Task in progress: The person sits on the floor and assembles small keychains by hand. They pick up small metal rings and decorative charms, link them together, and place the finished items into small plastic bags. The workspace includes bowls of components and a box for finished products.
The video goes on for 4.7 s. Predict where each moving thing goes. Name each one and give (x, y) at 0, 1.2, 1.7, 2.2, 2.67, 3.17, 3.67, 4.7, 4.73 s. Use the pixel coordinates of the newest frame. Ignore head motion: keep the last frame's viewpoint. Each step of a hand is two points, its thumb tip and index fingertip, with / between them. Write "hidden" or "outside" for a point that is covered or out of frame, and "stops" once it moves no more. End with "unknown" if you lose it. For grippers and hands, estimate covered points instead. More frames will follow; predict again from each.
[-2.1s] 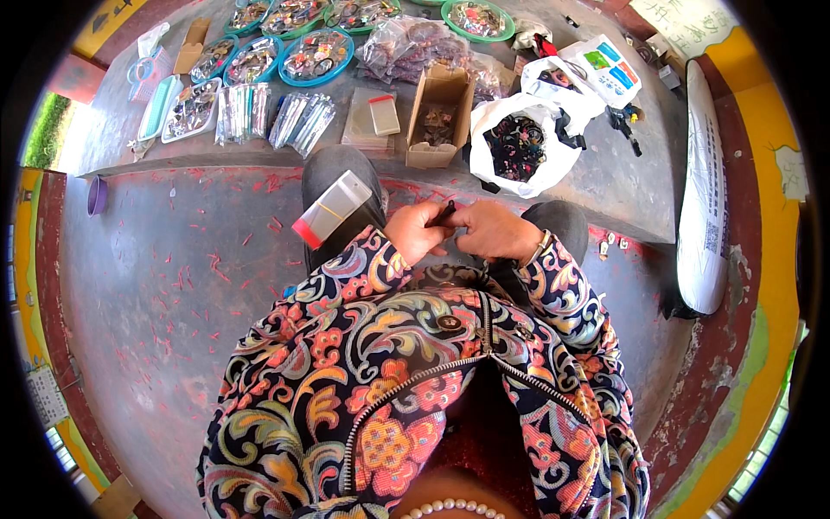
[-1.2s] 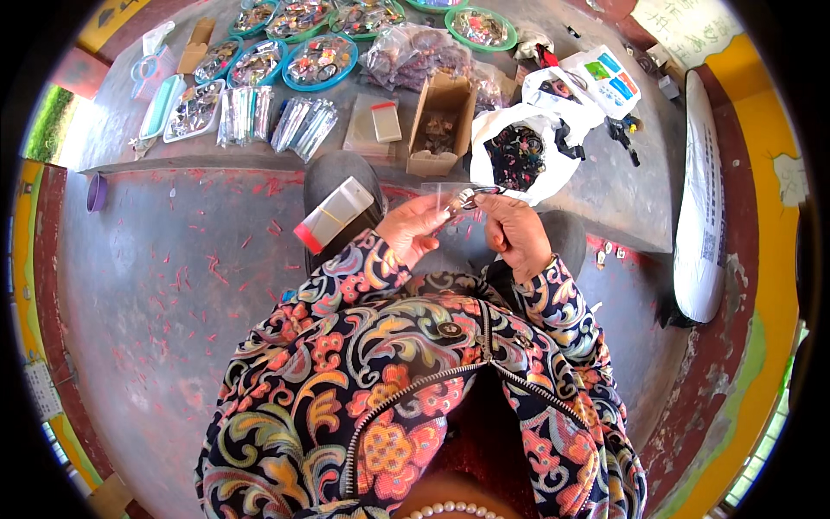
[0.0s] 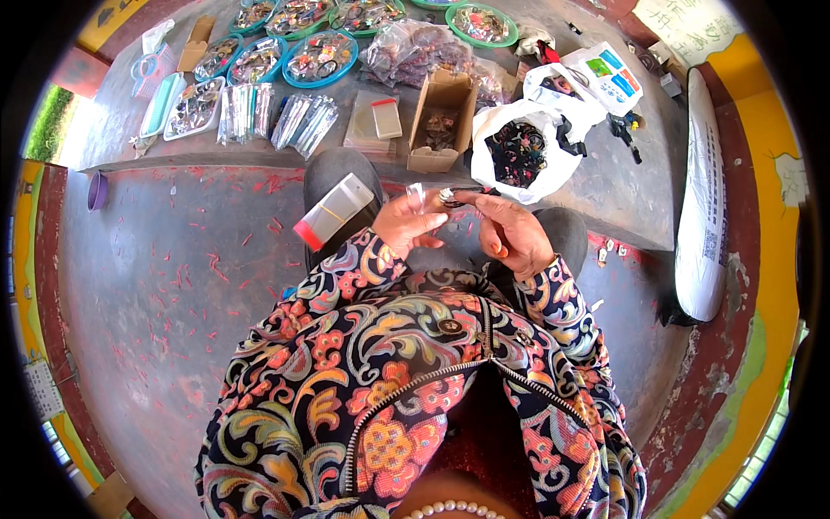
dark cord with charm: (453, 199) (457, 232) (449, 218) (453, 223) (454, 223) (453, 226) (457, 234) (450, 224) (450, 224)
small clear plastic bag: (418, 197) hidden hidden hidden hidden hidden (451, 213) stops
left hand: (440, 214)/(445, 199) (450, 243)/(463, 230) (440, 223)/(450, 215) (446, 224)/(457, 213) (448, 225)/(458, 214) (449, 225)/(460, 216) (450, 231)/(461, 212) (442, 216)/(455, 207) (442, 217)/(455, 208)
right hand: (486, 202)/(461, 203) (468, 249)/(449, 246) (491, 214)/(476, 207) (476, 220)/(462, 215) (476, 219)/(465, 213) (472, 220)/(459, 217) (472, 236)/(459, 234) (481, 213)/(478, 204) (480, 214)/(479, 206)

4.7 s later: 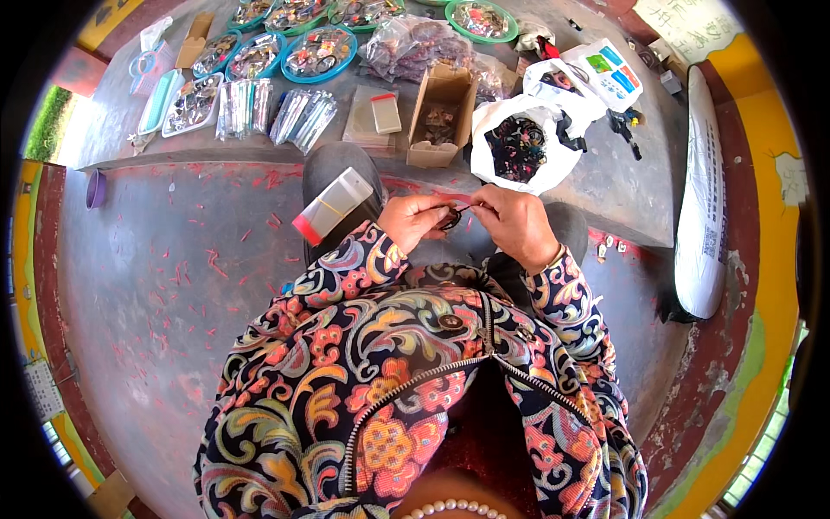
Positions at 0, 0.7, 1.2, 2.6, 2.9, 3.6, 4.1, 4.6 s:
thin red peel-off strip: hidden (453, 203) (454, 201) (447, 187) (452, 187) (453, 188) (449, 189) (447, 194)
left hand: (442, 211)/(455, 202) (447, 217)/(458, 206) (448, 217)/(460, 209) (437, 196)/(448, 194) (439, 193)/(448, 191) (439, 193)/(449, 190) (432, 195)/(442, 195) (437, 199)/(449, 190)
right hand: (481, 208)/(479, 200) (471, 212)/(470, 207) (469, 219)/(463, 212) (461, 203)/(463, 205) (464, 203)/(467, 206) (472, 201)/(465, 206) (468, 199)/(462, 206) (461, 203)/(459, 192)

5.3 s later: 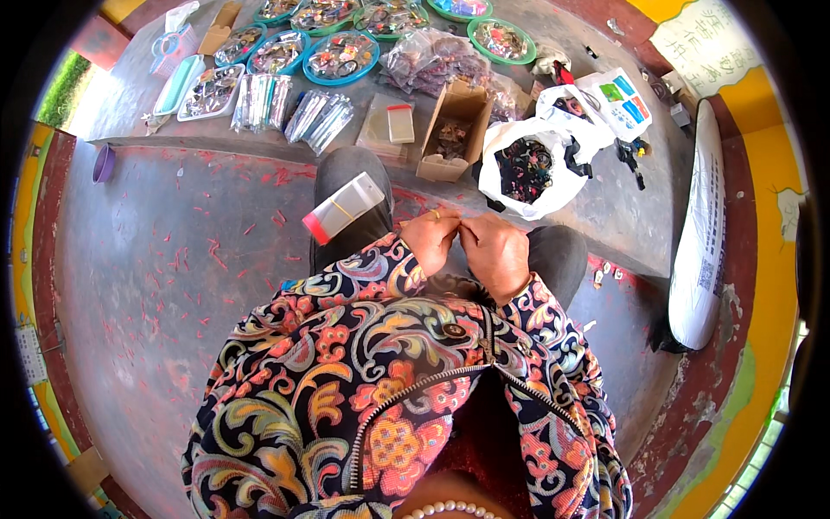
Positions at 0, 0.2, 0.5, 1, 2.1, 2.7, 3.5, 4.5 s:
dark cord with charm: hidden hidden hidden hidden hidden (462, 233) (470, 241) (484, 233)
small clear plastic bag: (459, 223) (460, 224) (460, 227) (462, 229) (467, 219) (471, 223) (478, 236) (491, 224)
thin red peel-off strip: hidden hidden hidden hidden (469, 215) (507, 220) hidden hidden
left hand: (452, 231)/(463, 223) (450, 233)/(464, 226) (447, 239)/(465, 231) (450, 239)/(466, 232) (456, 224)/(468, 216) (455, 209)/(467, 211) (465, 222)/(475, 223) (470, 205)/(484, 206)
right hand: (468, 228)/(470, 229) (468, 230)/(472, 229) (466, 236)/(469, 233) (469, 234)/(471, 233) (476, 225)/(473, 219) (538, 225)/(535, 225) (624, 303)/(620, 303) (590, 227)/(581, 222)

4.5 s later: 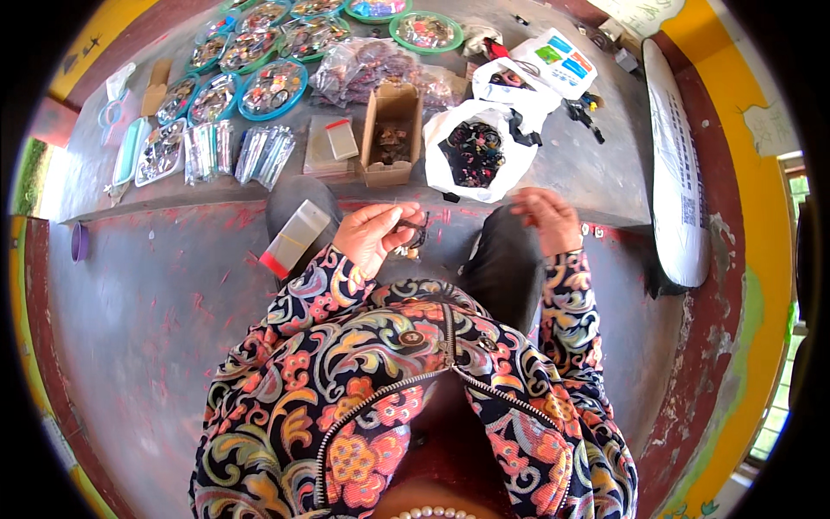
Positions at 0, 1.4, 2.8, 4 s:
small clear plastic bag: (419, 224) (417, 232) (412, 243) (411, 248)
left hand: (392, 211)/(408, 208) (398, 226)/(408, 223) (391, 226)/(404, 217) (394, 225)/(402, 225)
right hand: (532, 199)/(523, 195) (424, 223)/(422, 222) (422, 232)/(412, 220) (422, 235)/(413, 230)

